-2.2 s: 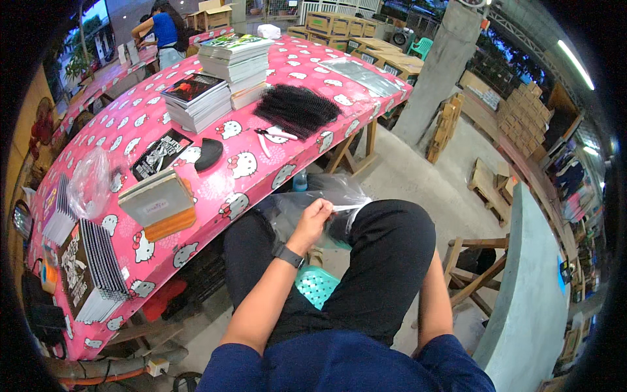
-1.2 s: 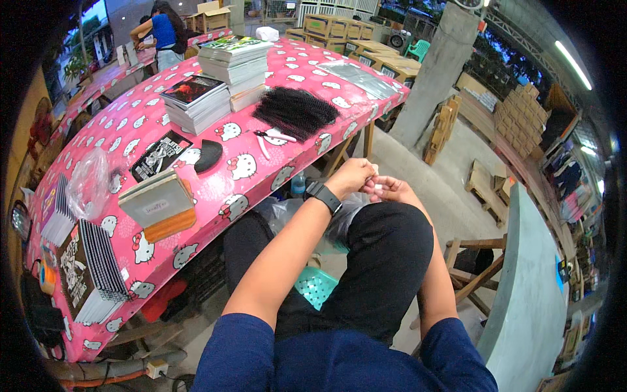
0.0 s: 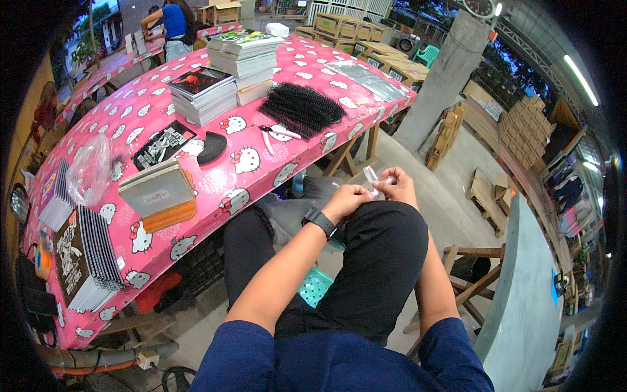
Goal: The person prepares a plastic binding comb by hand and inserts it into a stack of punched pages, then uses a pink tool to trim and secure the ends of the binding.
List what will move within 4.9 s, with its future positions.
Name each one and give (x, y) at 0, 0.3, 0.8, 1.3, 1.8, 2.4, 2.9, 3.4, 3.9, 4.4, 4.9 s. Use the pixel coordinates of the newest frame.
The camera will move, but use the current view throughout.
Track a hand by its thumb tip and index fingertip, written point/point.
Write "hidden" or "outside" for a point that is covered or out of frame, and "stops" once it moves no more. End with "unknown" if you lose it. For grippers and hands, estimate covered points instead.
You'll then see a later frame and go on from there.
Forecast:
left hand: (371, 194)/(370, 199) (361, 191)/(362, 191) (366, 189)/(362, 187) (362, 191)/(353, 180) (348, 181)/(348, 179) (294, 302)/(292, 288) (297, 297)/(294, 288) (264, 295)/(259, 289) (238, 391)/(245, 390) (256, 389)/outside (233, 295)/(232, 298)
right hand: (377, 180)/(379, 180) (369, 191)/(368, 190) (370, 194)/(369, 195) (374, 192)/(370, 194) (370, 186)/(367, 187) (375, 198)/(371, 192) outside/(312, 368) (197, 196)/(206, 190) (195, 201)/(201, 199) (185, 208)/(192, 207) (192, 193)/(195, 192)

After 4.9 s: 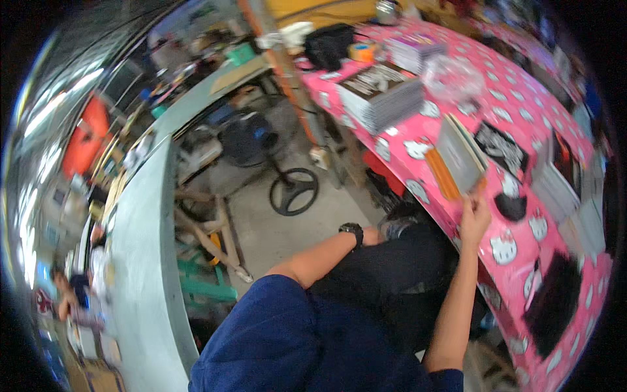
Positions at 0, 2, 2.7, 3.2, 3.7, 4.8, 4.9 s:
black Jiujitsu Fighter notebook: (502, 150) (502, 150) (502, 150) (502, 150) (502, 150) (511, 171) (504, 167)
left hand: (379, 244)/(377, 244) (257, 150)/(276, 159) (271, 149)/(288, 154) (402, 150)/(404, 138) (424, 154)/(433, 146) (443, 157)/(449, 143) (437, 155)/(444, 144)
right hand: (466, 194)/(468, 198) (466, 204)/(469, 211) (460, 201)/(462, 201) (459, 201)/(461, 209) (455, 190)/(473, 185) (518, 167)/(524, 158) (513, 161)/(520, 153)

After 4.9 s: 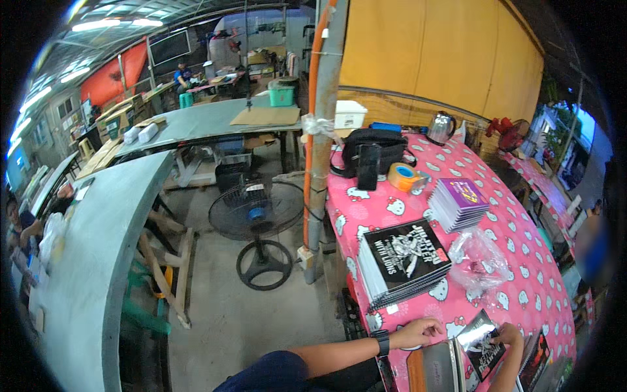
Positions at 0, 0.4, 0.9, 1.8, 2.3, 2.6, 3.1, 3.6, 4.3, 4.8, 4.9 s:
black Jiujitsu Fighter notebook: (482, 344) (489, 343) (505, 340) (496, 369) (459, 361) (459, 361) (450, 364) (452, 367) (458, 368) (466, 366) (464, 354)
left hand: (429, 340)/(441, 332) (441, 338)/(451, 325) (484, 329)/(490, 310) (488, 359)/(502, 343) (450, 337)/(456, 322) (471, 314)/(472, 311) (463, 315)/(460, 324) (464, 319)/(461, 326) (454, 338)/(456, 335) (464, 327)/(466, 330) (465, 320)/(467, 326)
right hand: (493, 342)/(503, 335) (503, 346)/(514, 338) (522, 380)/(537, 366) outside outside/(473, 388) outside/(468, 386) outside outside outside outside outside

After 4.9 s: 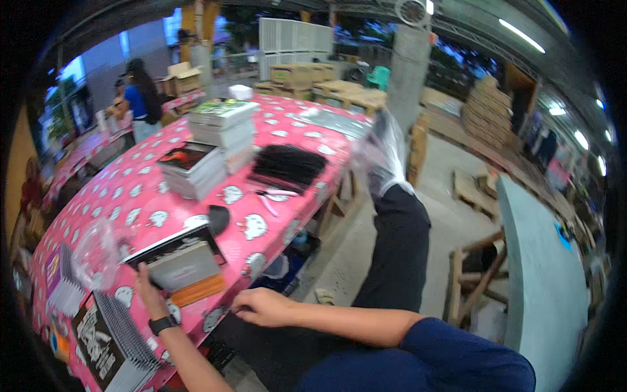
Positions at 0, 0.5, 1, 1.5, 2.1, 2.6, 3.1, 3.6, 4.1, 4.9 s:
black spiral binding coil: hidden hidden hidden hidden (217, 198) (223, 209) (223, 206) (225, 206) (222, 216) (235, 218)
black rubber pad: (218, 220) (218, 220) (218, 220) (218, 220) (218, 220) (218, 220) (218, 220) (218, 220) (218, 220) (234, 211)
left hand: (143, 261)/(150, 256) (143, 262)/(147, 261) (153, 261)/(156, 258) (144, 263)/(147, 258) (148, 254)/(130, 247) (204, 236)/(200, 230) (206, 235)/(203, 231) (211, 235)/(203, 231) (209, 229)/(201, 221) (220, 228)/(213, 220)
right hand: (243, 314)/(240, 308) (248, 329)/(245, 324) (263, 287)/(263, 284) (224, 225)/(225, 221) (216, 202)/(214, 204) (229, 216)/(221, 211) (233, 215)/(220, 210) (232, 220)/(220, 215) (232, 219)/(220, 216) (242, 226)/(230, 216)

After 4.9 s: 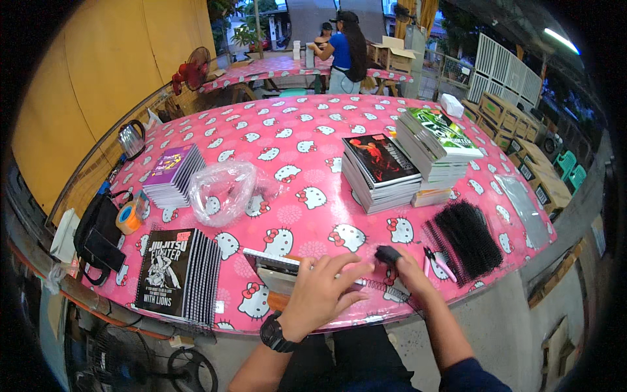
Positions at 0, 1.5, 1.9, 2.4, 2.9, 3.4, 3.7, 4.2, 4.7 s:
black Jiujitsu Fighter notebook: (294, 267) (306, 274) (308, 275) (310, 274) (309, 271) (315, 270) stops
black spiral binding coil: (386, 291) (401, 292) (398, 288) (387, 284) (354, 278) (343, 272) (333, 274) (325, 274) (322, 272)
black rubber pad: (388, 257) (384, 261) (363, 253) (342, 266) (319, 250) (304, 243) (286, 248) (268, 253) (272, 242)
left hand: (364, 289)/(364, 275) (342, 283)/(332, 272) (334, 285)/(323, 260) (324, 283)/(308, 248) (283, 268)/(237, 240) (270, 263)/(254, 243) stops
right hand: (384, 276)/(380, 252) (390, 265)/(370, 260) (372, 267)/(357, 259) (363, 262)/(345, 259) (336, 259)/(326, 250) (318, 247)/(314, 247) (317, 237)/(299, 242) (317, 250)/(297, 250) (295, 244)/(296, 240)

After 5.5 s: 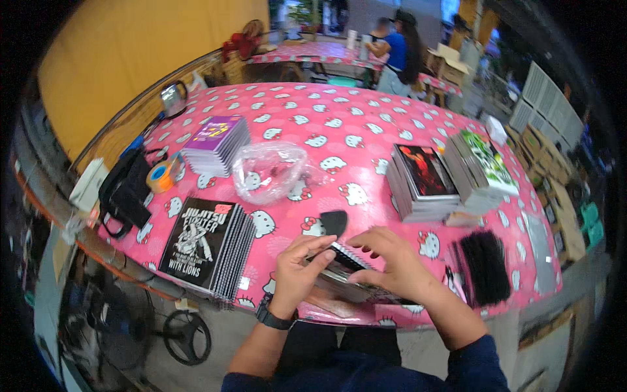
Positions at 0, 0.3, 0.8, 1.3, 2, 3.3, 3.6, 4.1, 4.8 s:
black Jiujitsu Fighter notebook: (355, 263) (371, 264) (358, 272) (178, 228) (198, 241) (202, 237) stops
black spiral binding coil: (359, 259) (365, 257) (359, 260) (236, 224) (232, 250) (228, 246) stops
red and black basketball notebook: (425, 171) (425, 171) (425, 171) (425, 171) (425, 171) (436, 178) (389, 237) (382, 247) (392, 243)
left hand: (330, 253)/(330, 237) (357, 264)/(356, 253) (359, 270)/(353, 252) (144, 262)/(138, 252) (153, 273)/(160, 253) (339, 268)/(317, 241) (354, 258)/(347, 232) (342, 252)/(347, 228) (360, 254)/(337, 224)
right hand: (357, 269)/(354, 241) (371, 273)/(375, 255) (367, 271)/(374, 261) (238, 156)/(234, 157) (254, 203)/(249, 202) (428, 216)/(430, 210) (379, 283)/(387, 259) (404, 273)/(404, 265) (439, 299)/(460, 280)

